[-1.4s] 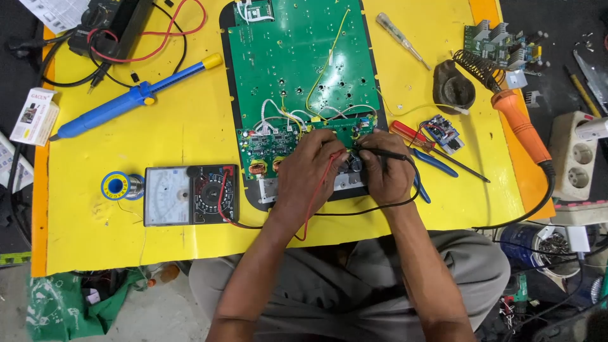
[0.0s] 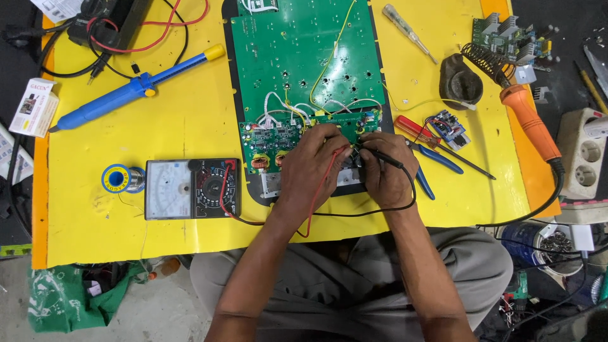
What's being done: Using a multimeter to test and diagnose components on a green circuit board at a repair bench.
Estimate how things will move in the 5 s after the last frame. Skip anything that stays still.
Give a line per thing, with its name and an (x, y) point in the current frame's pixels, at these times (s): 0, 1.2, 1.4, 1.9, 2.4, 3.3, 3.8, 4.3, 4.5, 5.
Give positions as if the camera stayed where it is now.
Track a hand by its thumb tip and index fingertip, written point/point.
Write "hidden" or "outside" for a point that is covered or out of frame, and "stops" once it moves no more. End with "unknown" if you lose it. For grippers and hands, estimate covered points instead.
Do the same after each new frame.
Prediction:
red multimeter probe: (341, 150) (339, 156) (340, 153) (341, 150) (341, 151) (352, 154) (272, 150) (257, 151) (255, 150) (262, 152)
black multimeter probe: (382, 156) (385, 152) (386, 151) (384, 151) (386, 151) (384, 152) (367, 174) (330, 189) (308, 188) (308, 186)
left hand: (353, 144)/(351, 132) (350, 149)/(354, 138) (348, 152)/(348, 145) (347, 151)/(348, 144) (349, 150)/(347, 144) (356, 151)/(360, 141) (283, 150)/(284, 136) (268, 146)/(268, 140) (264, 145)/(264, 139) (280, 149)/(274, 144)
right hand: (359, 148)/(366, 142) (364, 150)/(370, 143) (364, 148)/(369, 142) (362, 146)/(369, 141) (364, 145)/(370, 141) (360, 148)/(369, 145) (346, 171)/(354, 159) (309, 176)/(313, 167) (288, 173)/(291, 165) (293, 170)/(295, 164)

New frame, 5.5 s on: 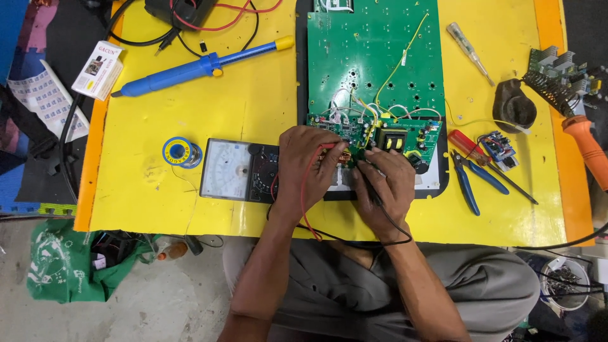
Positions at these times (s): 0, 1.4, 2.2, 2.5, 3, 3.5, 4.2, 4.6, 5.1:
black multimeter probe: (370, 184) (378, 188) (382, 169) stops
left hand: (350, 144)/(345, 136) (332, 136)/(332, 135) (345, 142)/(339, 131) stops
right hand: (354, 168)/(358, 163) (359, 170)/(364, 162) (361, 154)/(368, 147) (358, 151)/(362, 146) stops

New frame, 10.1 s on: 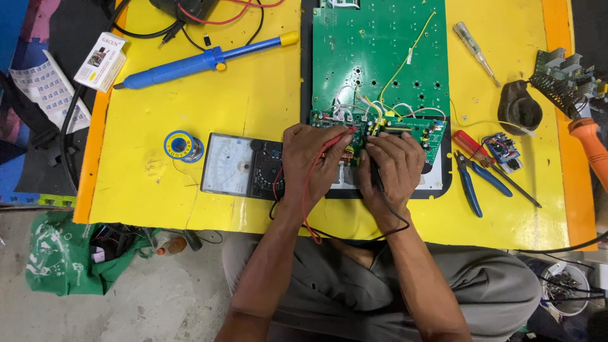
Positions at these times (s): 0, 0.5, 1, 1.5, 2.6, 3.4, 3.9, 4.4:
black multimeter probe: (375, 174) (378, 174) (378, 172) (385, 166) (384, 167) (381, 172) (378, 173) (376, 173)

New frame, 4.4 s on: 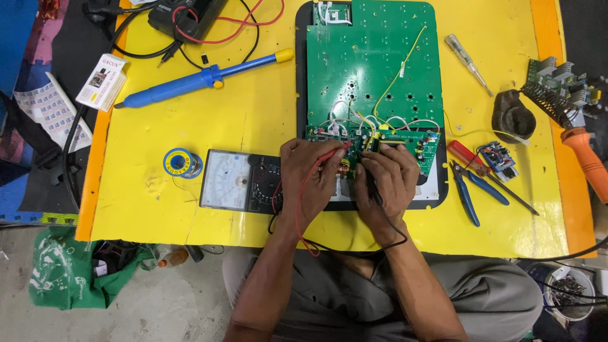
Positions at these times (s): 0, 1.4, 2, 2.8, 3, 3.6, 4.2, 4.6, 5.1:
red multimeter probe: (330, 154) (303, 144) stops
black multimeter probe: (371, 185) (352, 180) stops
left hand: (343, 148)/(344, 139) (309, 137)/(311, 131) (316, 139)/(315, 133) stops
right hand: (356, 162)/(361, 158) (334, 162)/(339, 155) stops

